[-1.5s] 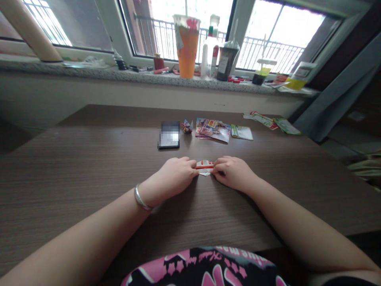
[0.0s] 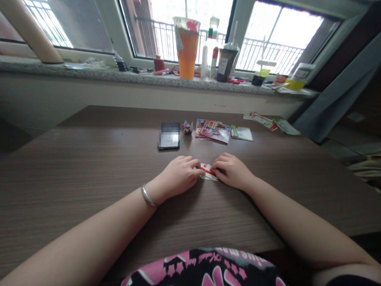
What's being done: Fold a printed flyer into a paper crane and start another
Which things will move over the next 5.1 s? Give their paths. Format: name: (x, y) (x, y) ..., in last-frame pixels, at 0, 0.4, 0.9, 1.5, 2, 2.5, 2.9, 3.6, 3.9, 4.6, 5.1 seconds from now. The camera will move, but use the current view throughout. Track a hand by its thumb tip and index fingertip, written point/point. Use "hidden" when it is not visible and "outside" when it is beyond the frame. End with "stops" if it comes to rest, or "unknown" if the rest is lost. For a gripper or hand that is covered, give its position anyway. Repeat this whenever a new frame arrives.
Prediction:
right hand: (213, 170)/(212, 173) (213, 171)/(208, 173) (211, 173)/(209, 174) (207, 178)/(206, 173) (205, 177)/(204, 173) (205, 177)/(205, 175) (207, 172)/(206, 174) (207, 172)/(211, 175) (207, 173)/(209, 175) (207, 170)/(213, 174) (208, 169)/(213, 173)

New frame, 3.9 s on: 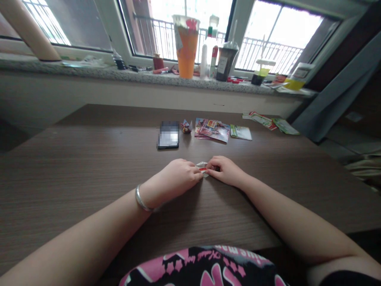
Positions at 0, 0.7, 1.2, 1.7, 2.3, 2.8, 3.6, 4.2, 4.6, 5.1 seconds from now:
left hand: (197, 178)/(200, 179) (201, 178)/(201, 176) (199, 176)/(200, 175) (197, 175)/(201, 176) (193, 176)/(196, 178) (194, 176)/(200, 177) (201, 172)/(202, 164) stops
right hand: (206, 171)/(208, 174) (207, 169)/(212, 173) (207, 168)/(212, 172) (207, 168)/(212, 172) (211, 170)/(218, 170) (211, 169)/(212, 164) (209, 171)/(207, 167) (209, 169)/(208, 168) stops

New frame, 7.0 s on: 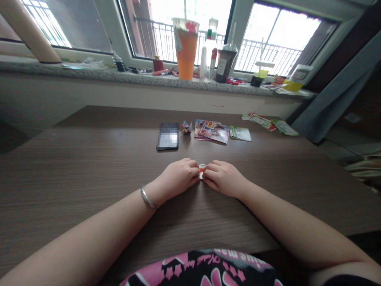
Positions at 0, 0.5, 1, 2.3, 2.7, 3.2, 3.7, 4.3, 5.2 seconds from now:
right hand: (204, 180)/(205, 179) (206, 175)/(206, 177) (205, 173)/(212, 177) (205, 173)/(211, 175) (205, 173)/(211, 175) (206, 173)/(211, 173) (207, 174)/(211, 174) (207, 173)/(210, 173) (209, 173)/(208, 168)

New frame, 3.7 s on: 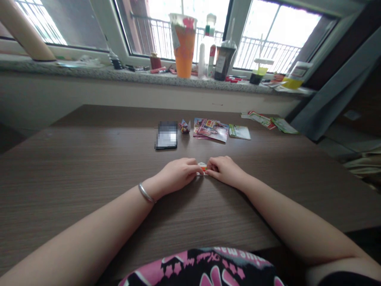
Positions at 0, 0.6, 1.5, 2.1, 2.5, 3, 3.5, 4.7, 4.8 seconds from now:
left hand: (197, 174)/(201, 176) (194, 175)/(200, 177) (196, 176)/(202, 175) (195, 171)/(201, 168) (199, 174)/(199, 169) (198, 171)/(204, 168) (196, 171)/(201, 169) (198, 173)/(193, 176) (197, 173)/(193, 175)
right hand: (206, 172)/(210, 172) (206, 172)/(209, 171) (207, 171)/(207, 166) (209, 171)/(209, 174) (209, 176)/(202, 178) (207, 173)/(203, 171) (204, 175)/(205, 173) (203, 172)/(207, 174) (203, 171)/(209, 174)

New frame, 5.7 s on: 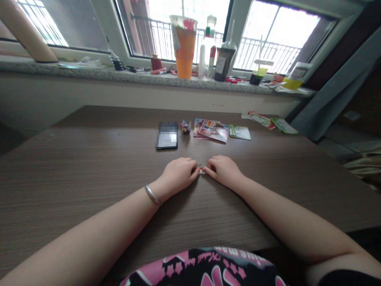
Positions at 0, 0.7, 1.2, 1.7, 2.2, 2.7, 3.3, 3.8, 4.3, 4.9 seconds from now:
left hand: (199, 170)/(192, 173) (199, 170)/(192, 174) (199, 170)/(192, 172) (198, 170)/(193, 171) (197, 171)/(194, 171) (195, 171)/(195, 170) (195, 172)/(199, 174) (199, 173)/(200, 174) (200, 173)/(199, 175) (196, 170)/(200, 171)
right hand: (203, 169)/(211, 172) (204, 170)/(210, 172) (206, 170)/(212, 173) (207, 171)/(204, 173) (209, 174)/(207, 177) (214, 174)/(210, 177) (215, 174)/(211, 177) (213, 173)/(209, 173) (208, 174)/(206, 172) (207, 170)/(207, 173)

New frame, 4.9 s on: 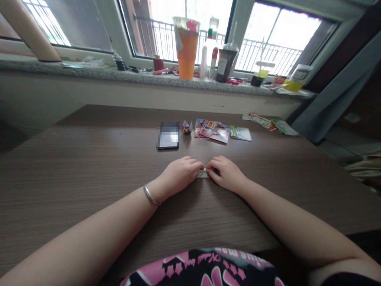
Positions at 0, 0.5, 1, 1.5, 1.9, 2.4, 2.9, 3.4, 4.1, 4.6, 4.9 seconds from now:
left hand: (197, 170)/(201, 172) (197, 170)/(199, 172) (198, 171)/(199, 171) (199, 171)/(199, 171) (200, 172)/(199, 171) (200, 173)/(198, 171) (197, 172)/(198, 171) (200, 173)/(196, 174) (197, 172)/(195, 175) (194, 171)/(193, 173) (194, 170)/(192, 173)
right hand: (208, 171)/(207, 173) (208, 169)/(208, 170) (207, 169)/(208, 170) (207, 169)/(209, 171) (207, 170)/(208, 170) (207, 171)/(205, 170) (207, 172)/(207, 171) (208, 173)/(208, 173) (212, 173)/(213, 174) (215, 172)/(216, 173) (216, 172)/(218, 173)

